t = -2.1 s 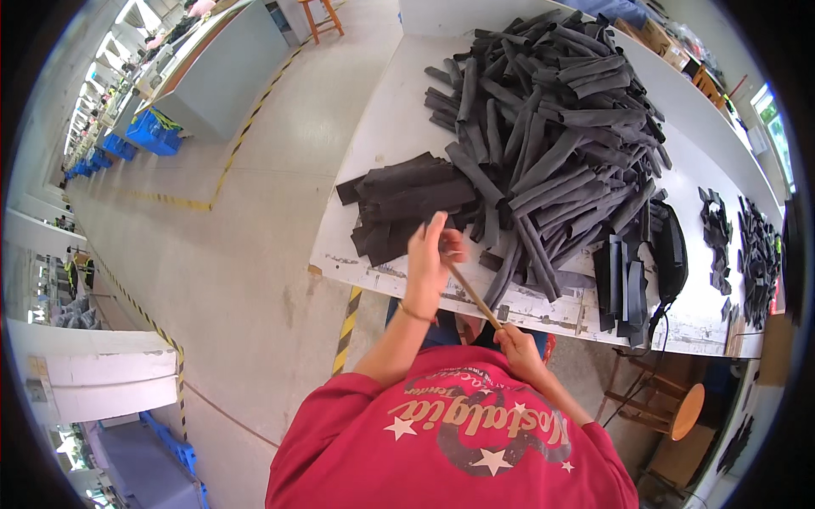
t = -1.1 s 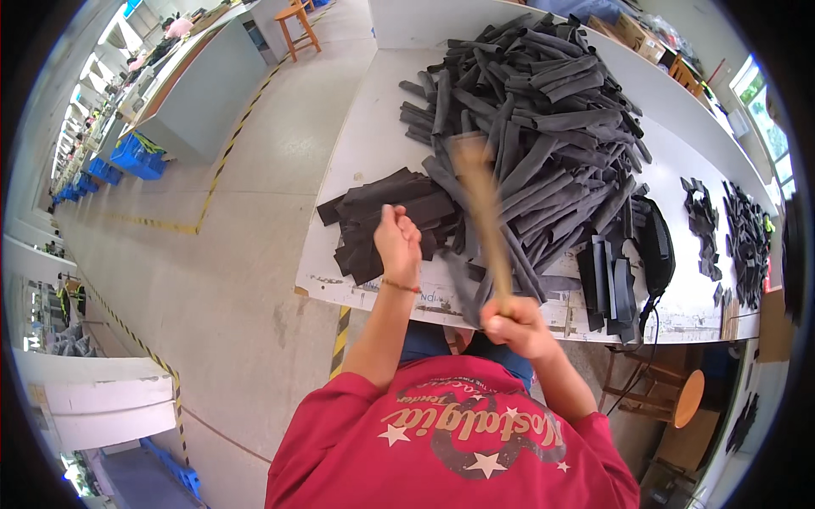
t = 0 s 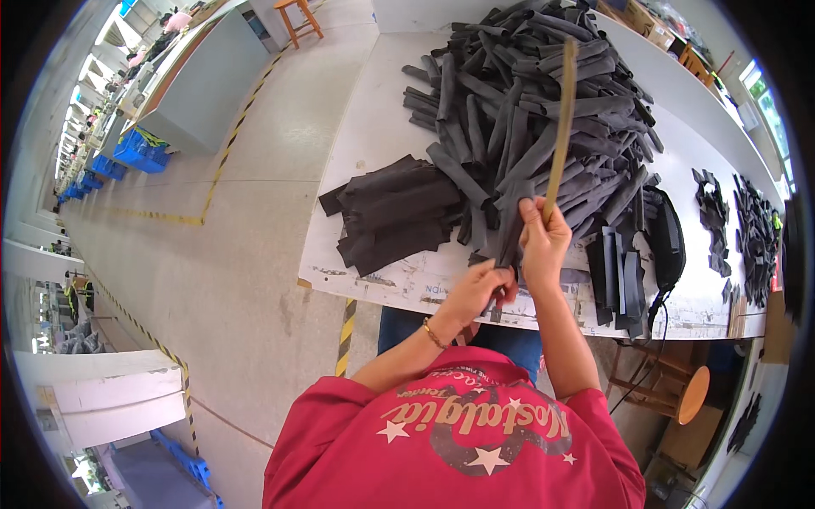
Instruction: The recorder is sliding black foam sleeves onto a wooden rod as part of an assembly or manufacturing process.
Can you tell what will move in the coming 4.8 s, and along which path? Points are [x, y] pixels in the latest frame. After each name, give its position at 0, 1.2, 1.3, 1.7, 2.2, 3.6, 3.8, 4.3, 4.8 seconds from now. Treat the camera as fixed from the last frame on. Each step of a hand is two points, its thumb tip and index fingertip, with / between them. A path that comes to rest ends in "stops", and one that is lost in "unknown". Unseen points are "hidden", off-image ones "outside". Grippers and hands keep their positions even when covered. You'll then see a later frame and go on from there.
flat wooden rod: [562, 134] [511, 221] [498, 226] [440, 247] [441, 247] [466, 217] [475, 164] [556, 105] [499, 139]
black foam sleeve: [512, 232] [530, 159] [530, 159] [530, 159] [530, 159] [530, 159] [530, 159] hidden hidden
black foam sleeve: [401, 206] [403, 204] [423, 215] [435, 248] [436, 247] [437, 236] [461, 243] [508, 222] [486, 246]
left hand: [509, 271]/[510, 281] [434, 213]/[429, 209] [454, 224]/[451, 218] [412, 229]/[421, 221] [422, 226]/[435, 226] [388, 219]/[401, 228] [406, 219]/[423, 229] [483, 313]/[485, 324] [480, 225]/[478, 229]
right hand: [527, 200]/[525, 204] [569, 245]/[562, 229] [550, 248]/[541, 230] [479, 282]/[475, 286] [467, 292]/[464, 287] [482, 284]/[490, 268] [474, 235]/[475, 244] [533, 180]/[533, 184] [499, 220]/[497, 218]

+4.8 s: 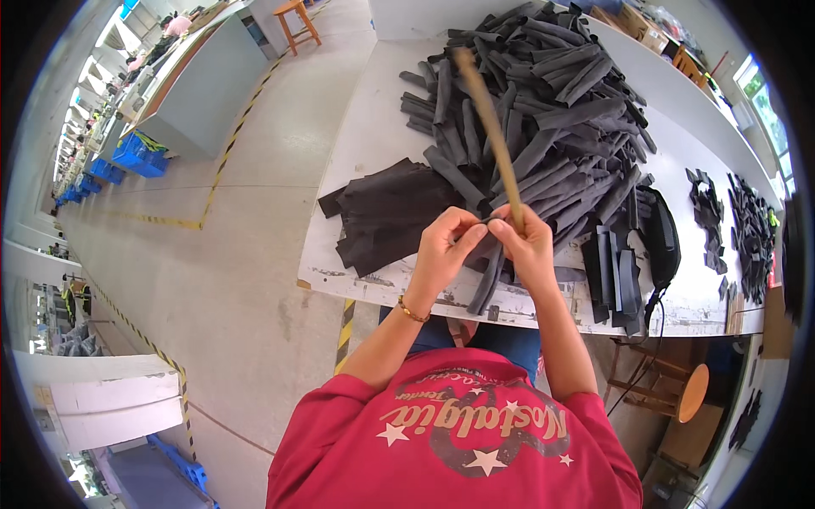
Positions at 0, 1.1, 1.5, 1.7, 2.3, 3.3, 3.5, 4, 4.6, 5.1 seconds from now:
flat wooden rod: [497, 143] [529, 153] [521, 123] [509, 109] [528, 129] [490, 239] [440, 244] [437, 247] [465, 289] [480, 334]
large heap of dark gray sleeves: [531, 127] [541, 125] [536, 102] [535, 97] [527, 113] stops
black foam sleeve: hidden hidden hidden hidden hidden [405, 225] [431, 240] [433, 245] [437, 253] [417, 263]
left hand: [478, 226]/[477, 230] [514, 291]/[527, 258] [518, 195]/[533, 175] [515, 170]/[528, 150] [513, 221]/[521, 206] [424, 223]/[422, 218] [471, 258]/[474, 251] [421, 228]/[433, 226] [389, 210]/[412, 213] [371, 213]/[382, 222]
right hand: [496, 220]/[495, 218] [554, 212]/[555, 217] [552, 167]/[554, 166] [546, 147]/[547, 152] [563, 168]/[562, 174] [540, 261]/[536, 250] [498, 267]/[492, 257] [466, 292]/[466, 282] [499, 336]/[494, 337] [515, 365]/[515, 367]

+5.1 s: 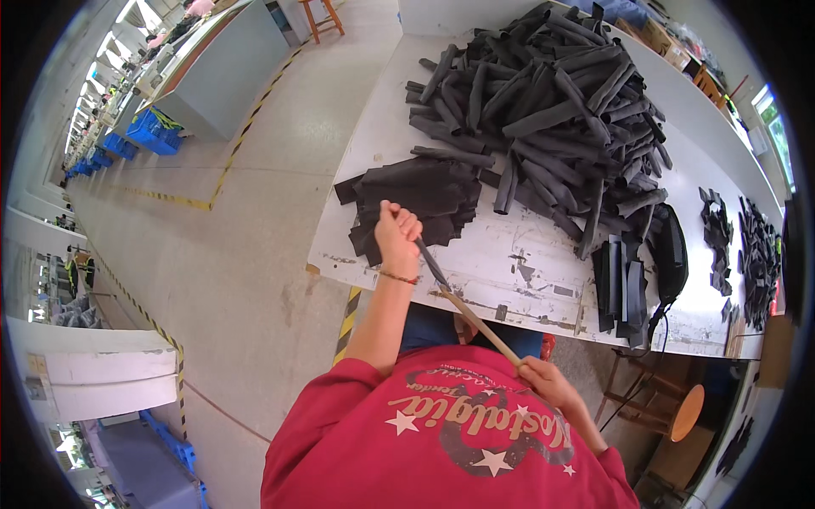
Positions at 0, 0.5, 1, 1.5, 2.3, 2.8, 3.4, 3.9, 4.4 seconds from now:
flat wooden rod: [484, 331] [512, 170] [596, 131] [526, 158] [523, 156] [499, 235] [445, 243] [460, 293] [461, 298]
black foam sleeve: [425, 255] [477, 244] [535, 217] [485, 257] [525, 165] stops
black foam sleeve: hidden hidden hidden hidden [410, 192] [413, 194] [444, 240] [432, 247] [423, 227]
left hand: [383, 201]/[394, 211] [456, 215]/[458, 212] [496, 298]/[491, 315] [485, 222]/[488, 222] [443, 200]/[441, 192] [446, 207]/[446, 201] [433, 216]/[441, 216] [402, 191]/[412, 200] [423, 200]/[435, 212]
right hand: [517, 364]/[517, 366] [494, 237]/[493, 235] [564, 187]/[558, 189] [509, 230]/[507, 229] [549, 215]/[546, 210] [543, 269]/[541, 261] [470, 275]/[468, 279] [487, 342]/[490, 345] [493, 345]/[494, 353]

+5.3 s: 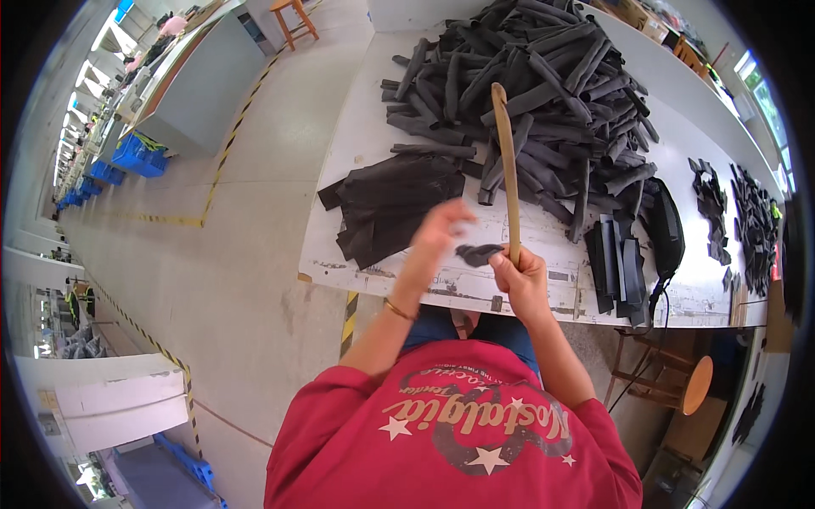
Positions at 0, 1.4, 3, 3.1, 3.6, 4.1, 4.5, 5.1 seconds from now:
flat wooden rod: [508, 172] [585, 97] [488, 227] [489, 230] [481, 240] [434, 245] [433, 258] [454, 280]
black foam sleeve: [481, 255] [560, 162] [567, 141] stops
black foam sleeve: hidden hidden [394, 194] [395, 197] [401, 210] [429, 241] stops
left hand: [444, 224]/[460, 216] [428, 193]/[428, 188] [419, 201]/[422, 194] [427, 206]/[429, 199] [428, 218]/[430, 213] [405, 214]/[384, 202] [402, 207]/[408, 212] [413, 221]/[434, 233]
right hand: [494, 258]/[492, 256] [575, 160]/[582, 158] [538, 264]/[537, 257] [534, 265]/[532, 257] [531, 268]/[527, 258] [470, 279]/[465, 273] [463, 302]/[460, 303] [482, 315]/[478, 318]

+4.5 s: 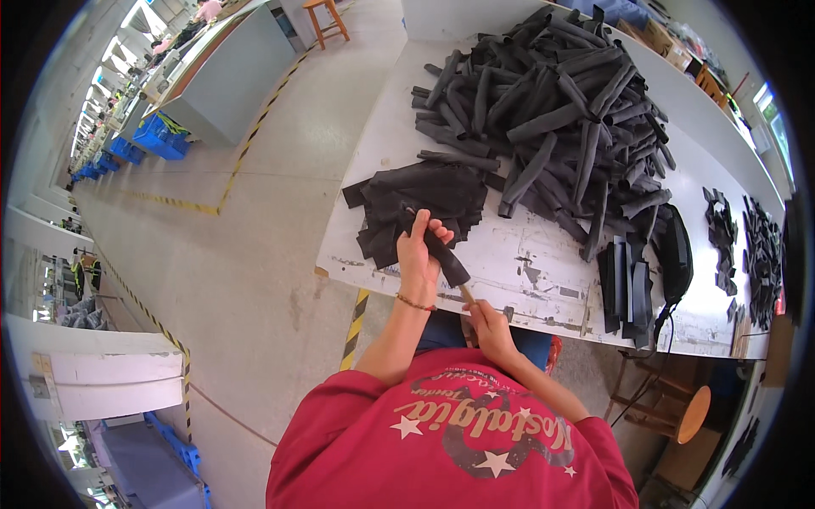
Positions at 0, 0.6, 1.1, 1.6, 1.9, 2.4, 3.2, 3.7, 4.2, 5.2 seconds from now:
flat wooden rod: [448, 265] [466, 288] [482, 302] [489, 333] [509, 253] [487, 196] [516, 188] [596, 132] [522, 239] [465, 243]
black foam sleeve: [441, 252] [442, 247] [444, 240] [431, 255] [442, 236] [479, 290] [496, 268] [575, 170] stops
black foam sleeve: hidden hidden hidden hidden hidden hidden hidden hidden [425, 200] [464, 241]
left hand: [423, 212]/[428, 217] [432, 227]/[451, 240] [425, 213]/[442, 225] [397, 211]/[407, 225] [401, 188]/[410, 201] [424, 211]/[455, 205] [480, 257]/[486, 265] [432, 213]/[439, 200] [430, 203]/[429, 195] [450, 213]/[460, 213]
right hand: [474, 310]/[470, 311] [491, 324]/[486, 327] [512, 356]/[505, 360] [512, 364]/[509, 361] [512, 327]/[520, 308] [498, 283]/[502, 292] [509, 258]/[513, 269] [604, 190]/[611, 178] [574, 275]/[570, 261] [489, 291]/[485, 282]

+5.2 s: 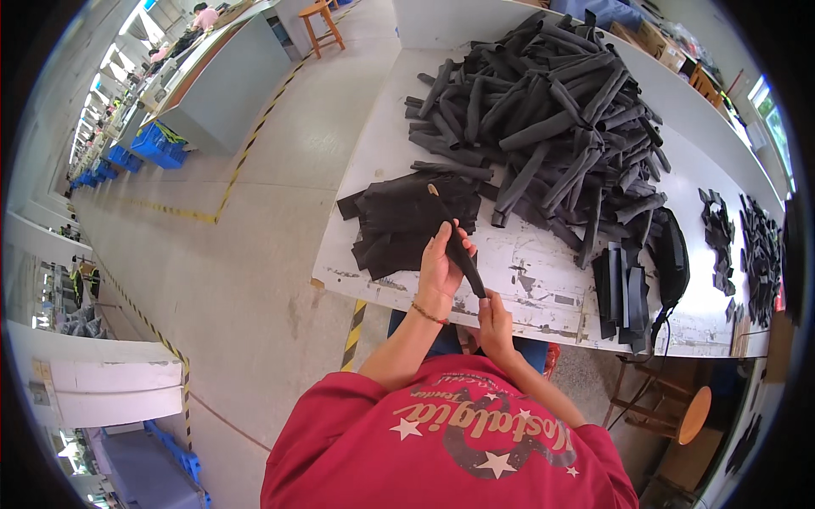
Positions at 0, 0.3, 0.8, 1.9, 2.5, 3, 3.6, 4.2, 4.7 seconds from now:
flat wooden rod: [461, 252] [462, 274] [477, 300] [491, 219] [487, 199] [578, 121] [526, 137] [522, 76] [529, 270]
black foam sleeve: [460, 251] [452, 252] [441, 242] [448, 255] [482, 278] [528, 254] [501, 242] [509, 148] [486, 125]
left hand: [445, 223]/[455, 223] [442, 215]/[450, 222] [375, 215]/[387, 215] [429, 209]/[430, 222] [472, 235]/[475, 221] [509, 305]/[513, 320] [498, 223]/[498, 222] [454, 234]/[452, 230] [463, 244]/[461, 242]
right hand: [484, 300]/[481, 291] [485, 320]/[480, 320] [511, 347]/[504, 349] [488, 293]/[491, 283] [503, 276]/[502, 277] [561, 198]/[557, 206] [519, 218]/[517, 227] [533, 127]/[535, 121] [578, 295]/[577, 291]

